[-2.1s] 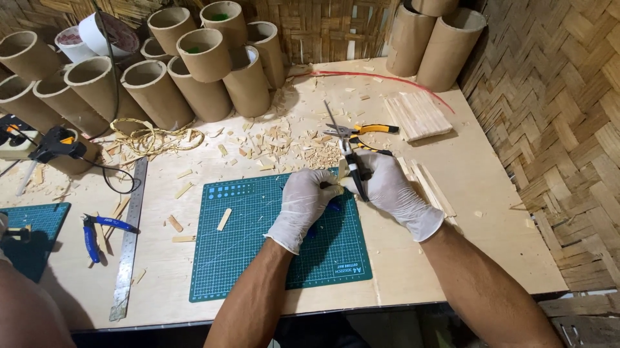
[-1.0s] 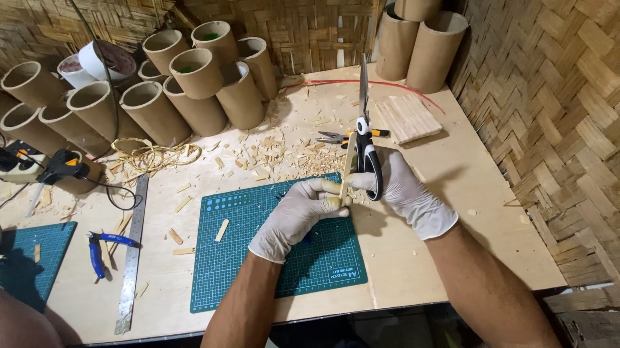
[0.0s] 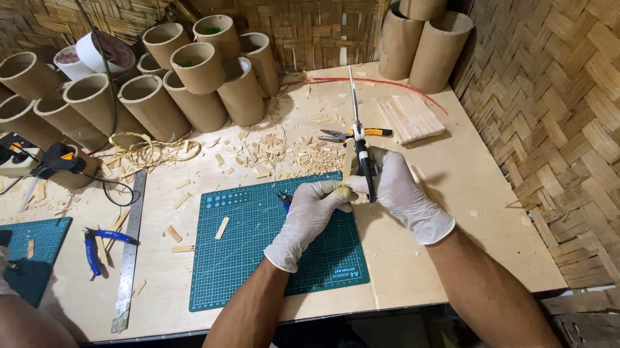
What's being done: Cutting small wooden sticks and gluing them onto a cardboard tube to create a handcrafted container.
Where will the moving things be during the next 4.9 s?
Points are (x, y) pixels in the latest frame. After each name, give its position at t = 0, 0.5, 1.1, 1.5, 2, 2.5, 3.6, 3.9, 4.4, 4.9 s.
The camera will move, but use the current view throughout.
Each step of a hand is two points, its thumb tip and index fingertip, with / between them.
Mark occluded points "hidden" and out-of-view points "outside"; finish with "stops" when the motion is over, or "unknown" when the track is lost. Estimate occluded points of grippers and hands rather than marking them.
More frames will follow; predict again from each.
black and white scissors: (359, 138) (358, 141) (370, 131) (355, 161) (362, 169) (373, 180) (350, 185) (353, 186) (343, 189) (322, 193)
flat wooden stick pieces: (348, 166) (345, 168) (316, 157) (284, 147) (297, 147) (303, 154) (321, 164) (322, 165) (321, 170) (304, 184)
left hand: (352, 191)/(353, 187) (349, 192)/(351, 186) (321, 174)/(324, 171) (291, 167)/(296, 163) (299, 173)/(306, 169) (304, 180)/(311, 183) (317, 190)/(323, 198) (318, 191)/(324, 197) (318, 195)/(323, 197) (303, 193)/(310, 199)
right hand: (342, 183)/(354, 168) (337, 184)/(351, 170) (364, 167)/(369, 161) (364, 204)/(367, 185) (383, 197)/(386, 186) (388, 201)/(396, 199) (365, 216)/(383, 206) (369, 213)/(386, 205) (359, 214)/(373, 209) (337, 210)/(355, 214)

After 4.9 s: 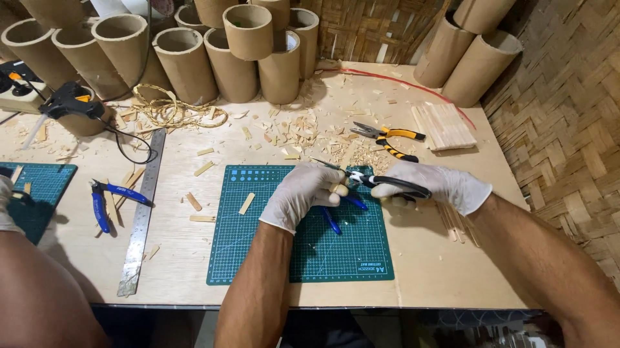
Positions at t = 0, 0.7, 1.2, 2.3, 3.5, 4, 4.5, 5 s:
black and white scissors: (361, 178) (358, 176) (359, 176) (341, 124) (388, 149) (404, 132) (382, 162) (375, 163)
flat wooden stick pieces: (345, 166) (342, 165) (341, 170) (288, 134) (376, 167) (357, 142) (347, 150) (353, 150)
left hand: (343, 175)/(347, 183) (340, 173)/(342, 179) (341, 172)/(344, 177) (292, 142)/(294, 131) (366, 173)/(370, 166) (349, 157)/(356, 154) (346, 160)/(349, 149) (349, 162)/(354, 151)
right hand: (375, 197)/(392, 204) (375, 195)/(391, 204) (374, 200)/(393, 205) (362, 143)/(360, 138) (391, 164)/(387, 152) (396, 162)/(408, 164) (383, 188)/(388, 189) (383, 194)/(383, 190)

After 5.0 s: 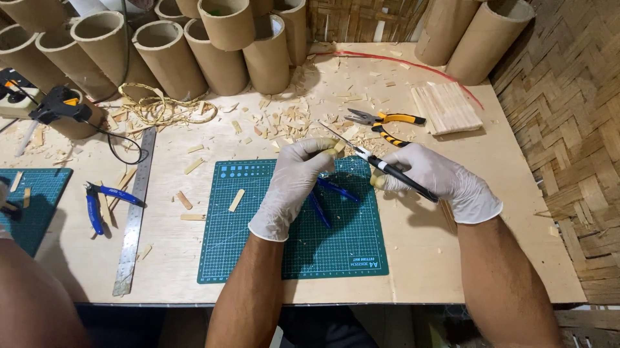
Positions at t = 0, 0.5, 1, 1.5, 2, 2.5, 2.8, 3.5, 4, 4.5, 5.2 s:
black and white scissors: (368, 157) (366, 157) (383, 118) (402, 109) (397, 118) (380, 125) (366, 132) (355, 144) (388, 143) (380, 124) (346, 149)
flat wooden stick pieces: (340, 145) (341, 145) (343, 139) (361, 147) (360, 154) (358, 159) (355, 172) (356, 168) (372, 168) (366, 158) (345, 179)
left hand: (336, 158)/(341, 146) (336, 161)/(343, 152) (336, 157)/(342, 149) (355, 164)/(360, 158) (354, 167)/(355, 158) (356, 171)/(356, 163) (351, 179)/(354, 170) (353, 177)/(355, 172) (372, 185)/(374, 179) (368, 172)/(363, 160) (350, 187)/(345, 174)
right hand: (376, 190)/(377, 184) (368, 189)/(389, 187) (373, 158)/(383, 160) (367, 144)/(377, 129) (365, 144)/(384, 123) (360, 153)/(369, 144) (359, 159)/(367, 159) (357, 167)/(365, 160) (370, 187)/(376, 165) (365, 166)/(375, 148) (346, 179)/(348, 163)

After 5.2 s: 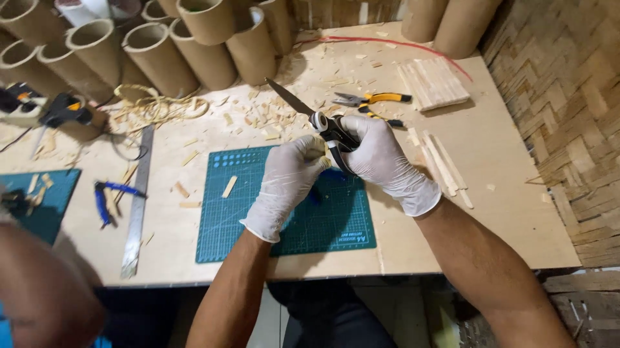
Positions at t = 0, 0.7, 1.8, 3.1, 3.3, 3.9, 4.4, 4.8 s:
black and white scissors: (322, 124) (262, 190) (347, 192) (230, 224) stops
flat wooden stick pieces: (326, 155) (278, 212) (259, 215) (193, 219) (200, 216) (195, 216) stops
blue-handled cutters: (323, 182) (323, 182) (323, 182) (323, 182) (323, 182) (305, 178) (317, 242) (332, 213)
left hand: (332, 162)/(327, 150) (290, 215)/(284, 210) (280, 225)/(273, 218) (211, 215)/(208, 208) (218, 216)/(213, 206) (216, 214)/(210, 204) (215, 215)/(212, 210) (216, 214)/(210, 204)
right hand: (327, 153)/(327, 138) (285, 214)/(278, 193) (371, 229)/(383, 215) (256, 240)/(254, 233) (268, 249)/(259, 245) (307, 201)/(322, 168) (328, 270)/(331, 225) (339, 233)/(340, 202)

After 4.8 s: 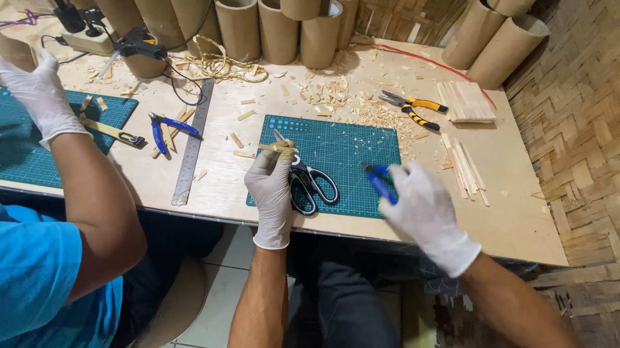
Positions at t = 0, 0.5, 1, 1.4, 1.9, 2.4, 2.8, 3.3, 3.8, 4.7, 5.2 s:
black and white scissors: (296, 165) (296, 165) (296, 165) (296, 165) (297, 165) (366, 109) (325, 123) (322, 136) (339, 109) (370, 121) (394, 165)
flat wooden stick pieces: (276, 148) (276, 149) (276, 146) (276, 149) (277, 150) (313, 160) (329, 169) (331, 170) (339, 156) (330, 152) (330, 156)
blue-handled cutters: (380, 179) (377, 154) (389, 143) (369, 159) (381, 157) stops
left hand: (295, 150)/(289, 141) (293, 150)/(287, 142) (295, 150)/(289, 141) (293, 148)/(287, 140) (293, 148)/(286, 144) (325, 165)/(322, 157) (335, 183)/(334, 171) (339, 185)/(338, 180) (343, 166)/(340, 160) (333, 166)/(335, 160) (330, 174)/(334, 161)
right hand: (382, 197)/(388, 171) (377, 175)/(391, 144) (387, 160)/(403, 137) (358, 177)/(370, 152) (310, 198)/(323, 186) (346, 166)/(356, 140) (329, 173)/(332, 137) (330, 178)/(325, 146) (338, 159)/(340, 130) (378, 167)/(376, 156) (418, 198)/(413, 185)

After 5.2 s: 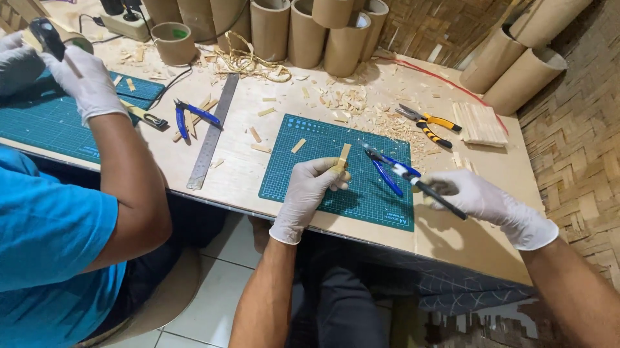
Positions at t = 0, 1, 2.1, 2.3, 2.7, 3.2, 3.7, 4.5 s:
black and white scissors: (404, 173) (375, 178) (373, 177) (375, 177) (380, 168) (389, 143) (361, 154) (367, 147)
flat wooden stick pieces: (343, 158) (350, 165) (350, 164) (351, 164) (346, 172) (338, 163) (338, 160) (352, 170)
left hand: (341, 174)/(346, 163) (345, 182)/(350, 169) (343, 182)/(349, 171) (344, 182)/(349, 173) (345, 181)/(349, 173) (340, 172)/(344, 159) (343, 168)/(341, 160) (351, 170)/(353, 176)
right hand: (424, 209)/(420, 196) (397, 211)/(399, 197) (392, 204)/(396, 196) (394, 204)/(398, 197) (394, 195)/(401, 193) (396, 169)/(410, 160) (360, 165)/(364, 150) (343, 184)/(351, 155)

